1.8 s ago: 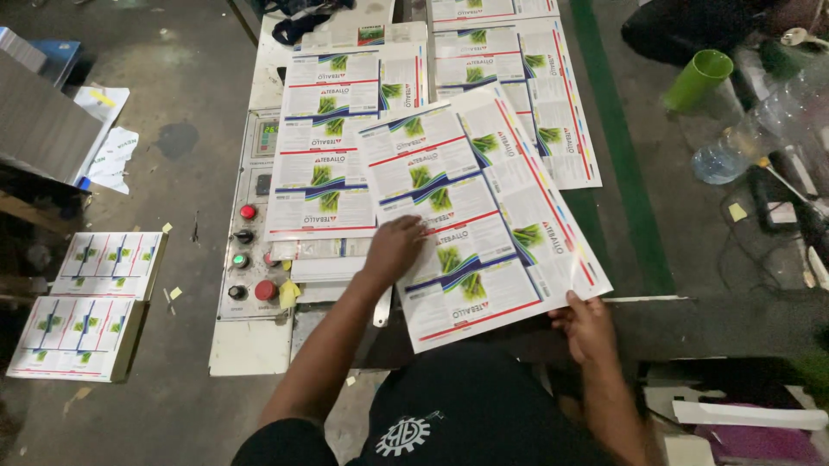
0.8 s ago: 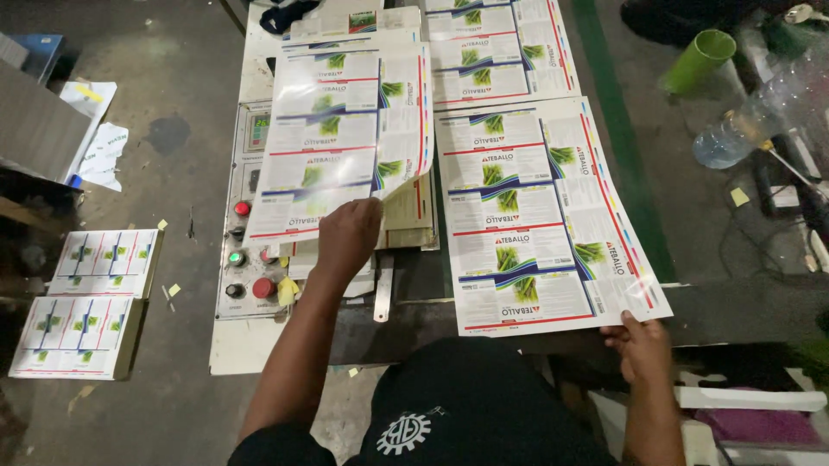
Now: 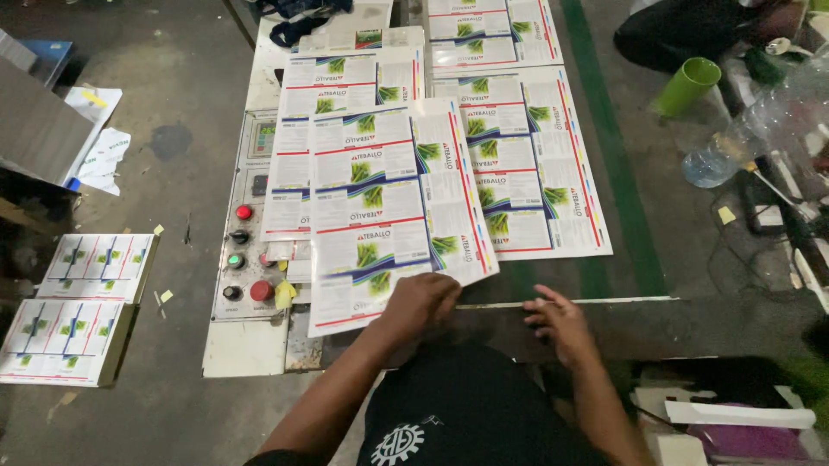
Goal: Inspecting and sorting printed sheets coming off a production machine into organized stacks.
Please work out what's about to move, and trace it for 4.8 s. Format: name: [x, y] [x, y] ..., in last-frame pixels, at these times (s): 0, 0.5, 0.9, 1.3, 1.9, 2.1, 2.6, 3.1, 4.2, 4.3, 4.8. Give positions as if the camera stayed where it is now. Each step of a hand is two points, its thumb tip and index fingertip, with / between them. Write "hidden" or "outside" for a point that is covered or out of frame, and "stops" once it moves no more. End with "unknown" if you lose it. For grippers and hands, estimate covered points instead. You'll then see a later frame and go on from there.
printed label sheet: [395, 214] [449, 229] [531, 226] [547, 234] [534, 217] [528, 195] [492, 54] stops
printed label sheet: [347, 91] [347, 91] [347, 91] [341, 145] [357, 176] [359, 177] [394, 218] [456, 229] [544, 231] [541, 230] [522, 183]
printed label sheet: hidden hidden hidden hidden [346, 74] [346, 74] [346, 74] [346, 74] [346, 152] [352, 161] [359, 189]
left hand: [454, 296]/[453, 290] [458, 273]/[460, 265] [397, 241]/[391, 216] [380, 218]/[379, 219] [393, 242]/[388, 244] [397, 248]/[392, 249] [455, 297]/[455, 289] [451, 273]/[447, 269] [371, 216]/[368, 221] [379, 227]/[376, 231] [401, 254]/[396, 253]
right hand: [541, 301]/[540, 287] [544, 303]/[537, 298] [607, 314]/[603, 307] [626, 329]/[622, 320] [600, 314]/[597, 308] [590, 283]/[588, 278] [533, 301]/[529, 287] [551, 303]/[545, 298] [631, 330]/[627, 322] [625, 327]/[621, 319] [590, 265]/[587, 258]

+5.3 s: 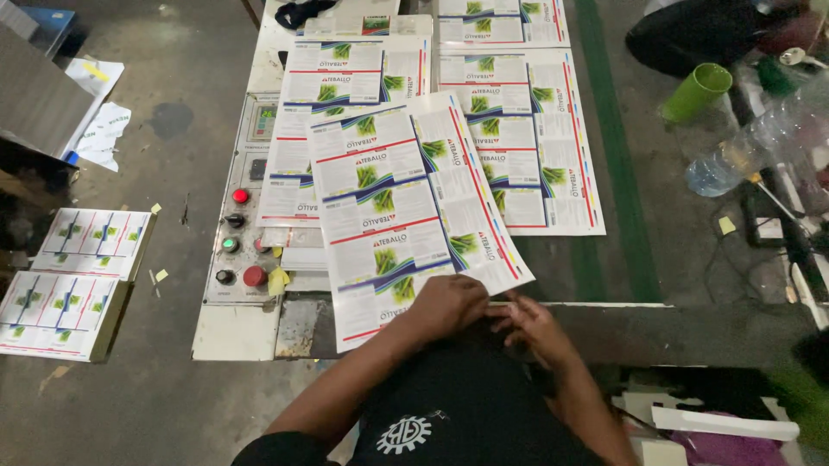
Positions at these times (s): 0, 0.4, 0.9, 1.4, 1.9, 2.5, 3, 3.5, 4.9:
printed label sheet: [414, 217] [468, 220] [532, 229] [542, 226] [532, 205] [519, 132] [515, 93] stops
printed label sheet: [347, 85] [347, 85] [347, 85] [347, 85] [347, 85] [342, 123] [343, 124] [429, 220] [518, 189]
printed label sheet: hidden hidden hidden hidden hidden hidden hidden [334, 87] [339, 133]
left hand: [484, 304]/[479, 299] [456, 269]/[455, 261] [378, 210]/[360, 188] [369, 208]/[355, 182] [378, 221]/[350, 184] [363, 221]/[364, 220] [363, 189]/[351, 197] [487, 306]/[484, 291] [383, 221]/[377, 224]
right hand: [516, 306]/[507, 296] [549, 301]/[544, 294] [603, 320]/[602, 313] [612, 322]/[608, 320] [602, 311]/[597, 305] [575, 221]/[568, 221] [567, 283]/[564, 271] [498, 285]/[485, 281] [585, 285]/[583, 278]

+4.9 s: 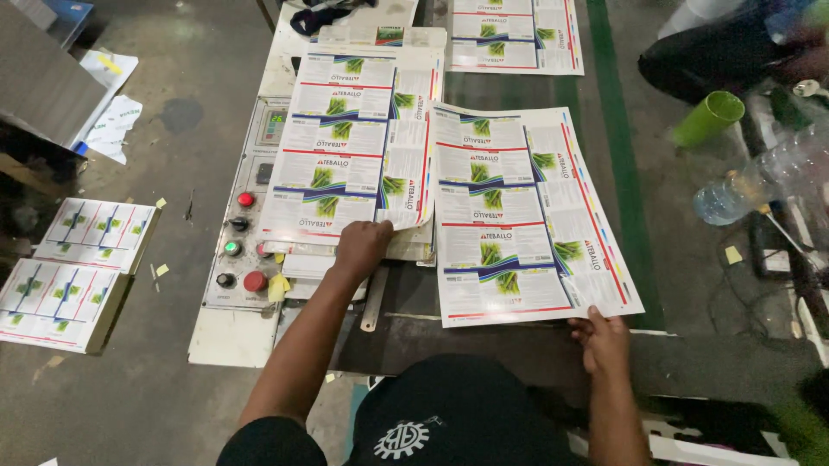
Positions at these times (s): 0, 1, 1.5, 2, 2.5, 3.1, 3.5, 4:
printed label sheet: [531, 215] [530, 85] [548, 25] stops
printed label sheet: [352, 145] [368, 138] [363, 142] [419, 181] [531, 178] [539, 128] [535, 76] [552, 4]
printed label sheet: hidden hidden hidden hidden [393, 177] [367, 140] [384, 135] [492, 130]
left hand: [390, 233]/[383, 236] [391, 236]/[383, 241] [372, 222]/[372, 220] [467, 275]/[471, 258] [424, 273]/[400, 228] [349, 246]/[351, 241] [356, 242]/[355, 234] [449, 270]/[457, 249]
right hand: [589, 309]/[586, 302] [562, 160]/[557, 159] [529, 241]/[523, 231] [482, 255]/[467, 255] [593, 271]/[591, 265] [595, 212]/[591, 207] [582, 149]/[578, 146] [495, 257]/[490, 237]

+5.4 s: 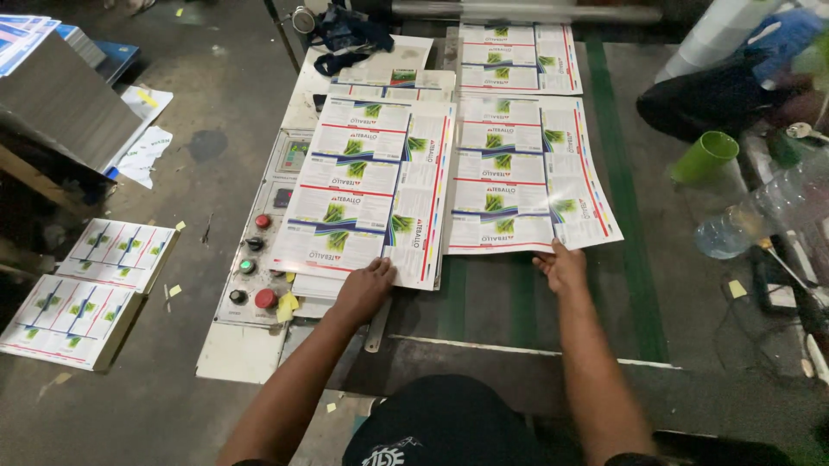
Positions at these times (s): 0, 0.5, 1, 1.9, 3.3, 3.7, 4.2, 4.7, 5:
printed label sheet: [531, 173] [515, 130] [515, 130] [515, 130] [515, 130] hidden hidden hidden hidden
printed label sheet: [368, 189] [353, 195] [397, 238] [544, 231] [511, 128] stops
printed label sheet: hidden hidden [325, 162] [373, 182] [425, 239] [461, 264] [534, 259] [530, 206] [524, 92]
printed label sheet: hidden hidden hidden hidden [336, 186] [336, 186] [357, 199] [358, 218] [384, 216]
left hand: [383, 284]/[390, 266] [367, 284]/[368, 285] [456, 323]/[456, 311] [392, 282]/[396, 270] [500, 312]/[491, 310] [464, 321]/[463, 306] [366, 294]/[368, 288] [376, 285]/[377, 280] [412, 298]/[410, 290]
right hand: [555, 241]/[553, 235] [539, 301]/[540, 290] [485, 318]/[472, 311] [602, 334]/[602, 326] [467, 352]/[470, 326] [524, 353]/[519, 346] [578, 355]/[575, 345] [559, 287]/[553, 283] [533, 307]/[532, 297]

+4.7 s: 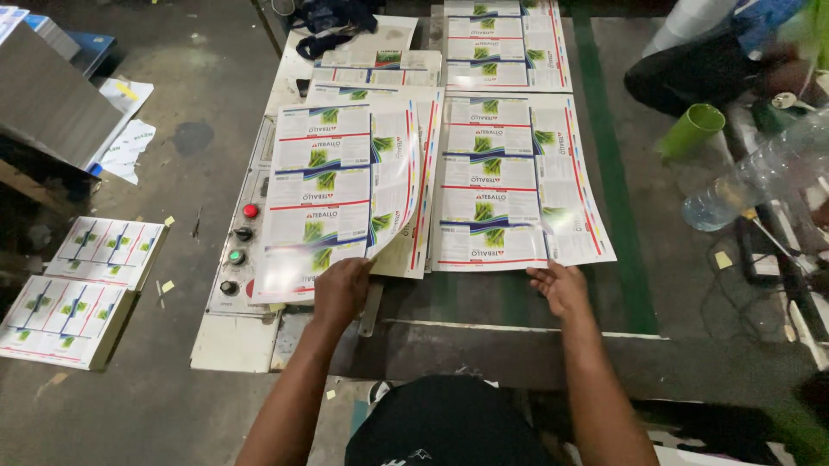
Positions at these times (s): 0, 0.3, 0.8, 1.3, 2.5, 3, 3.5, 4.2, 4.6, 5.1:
printed label sheet: [518, 179] [506, 55] [506, 55] [506, 55] [506, 55] [506, 55] hidden hidden hidden hidden
printed label sheet: [339, 197] [364, 196] [443, 234] [549, 242] [514, 86] stops
printed label sheet: hidden hidden [331, 167] [359, 169] [402, 195] [465, 237] [542, 242] [541, 239] [531, 206] [489, 91]
printed label sheet: hidden hidden hidden hidden [352, 115] [352, 115] [366, 143] [377, 133] [374, 169] [287, 208]
left hand: [367, 267]/[368, 262] [404, 279]/[402, 271] [441, 299]/[439, 283] [370, 268]/[374, 247] [440, 299]/[440, 291] [426, 285]/[428, 275] [373, 261]/[377, 249] [365, 238]/[364, 233] [380, 279]/[386, 266] [466, 325]/[465, 311]
right hand: [551, 261]/[546, 258] [526, 282]/[525, 272] [526, 307]/[523, 300] [614, 341]/[618, 329] [515, 323]/[510, 310] [541, 325]/[536, 320] [606, 349]/[603, 342] [595, 357]/[592, 349] [580, 306]/[576, 305] [496, 321]/[488, 313]

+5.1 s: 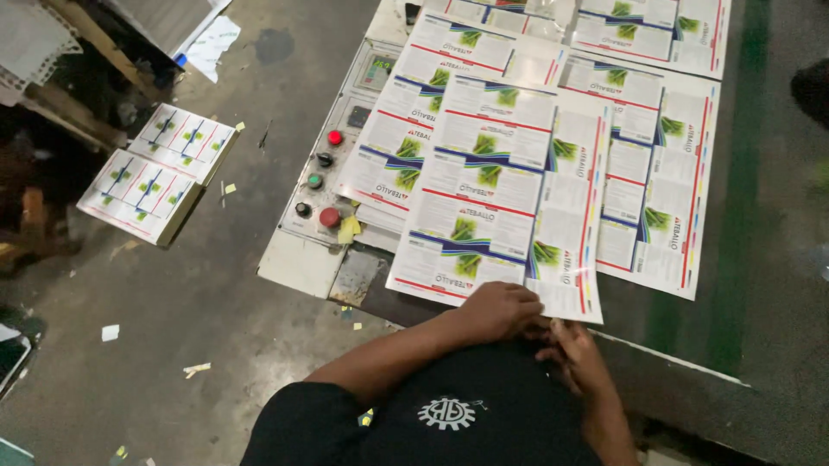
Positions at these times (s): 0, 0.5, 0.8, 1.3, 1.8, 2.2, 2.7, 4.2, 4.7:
printed label sheet: [505, 197] [569, 221] [623, 241] [687, 257] [744, 234] [755, 178] stops
printed label sheet: [421, 110] [447, 129] [458, 130] [473, 118] [468, 119] [484, 145] [532, 223] [637, 255] [640, 200]
printed label sheet: hidden hidden hidden hidden hidden [505, 39] [505, 39] [470, 124] [474, 161]
left hand: [531, 321]/[533, 307] [444, 240]/[448, 218] [442, 236]/[444, 222] [441, 206]/[442, 204] [434, 201]/[437, 200] [460, 238]/[465, 229] [528, 322]/[532, 307] [459, 207]/[460, 204] [474, 253]/[474, 247]
right hand: [557, 323]/[548, 312] [637, 352]/[638, 341] [667, 386]/[673, 372] [659, 399]/[658, 389] [656, 360]/[656, 352] [645, 349]/[653, 339] [569, 334]/[560, 332] [644, 381]/[642, 372] [646, 334]/[650, 324]

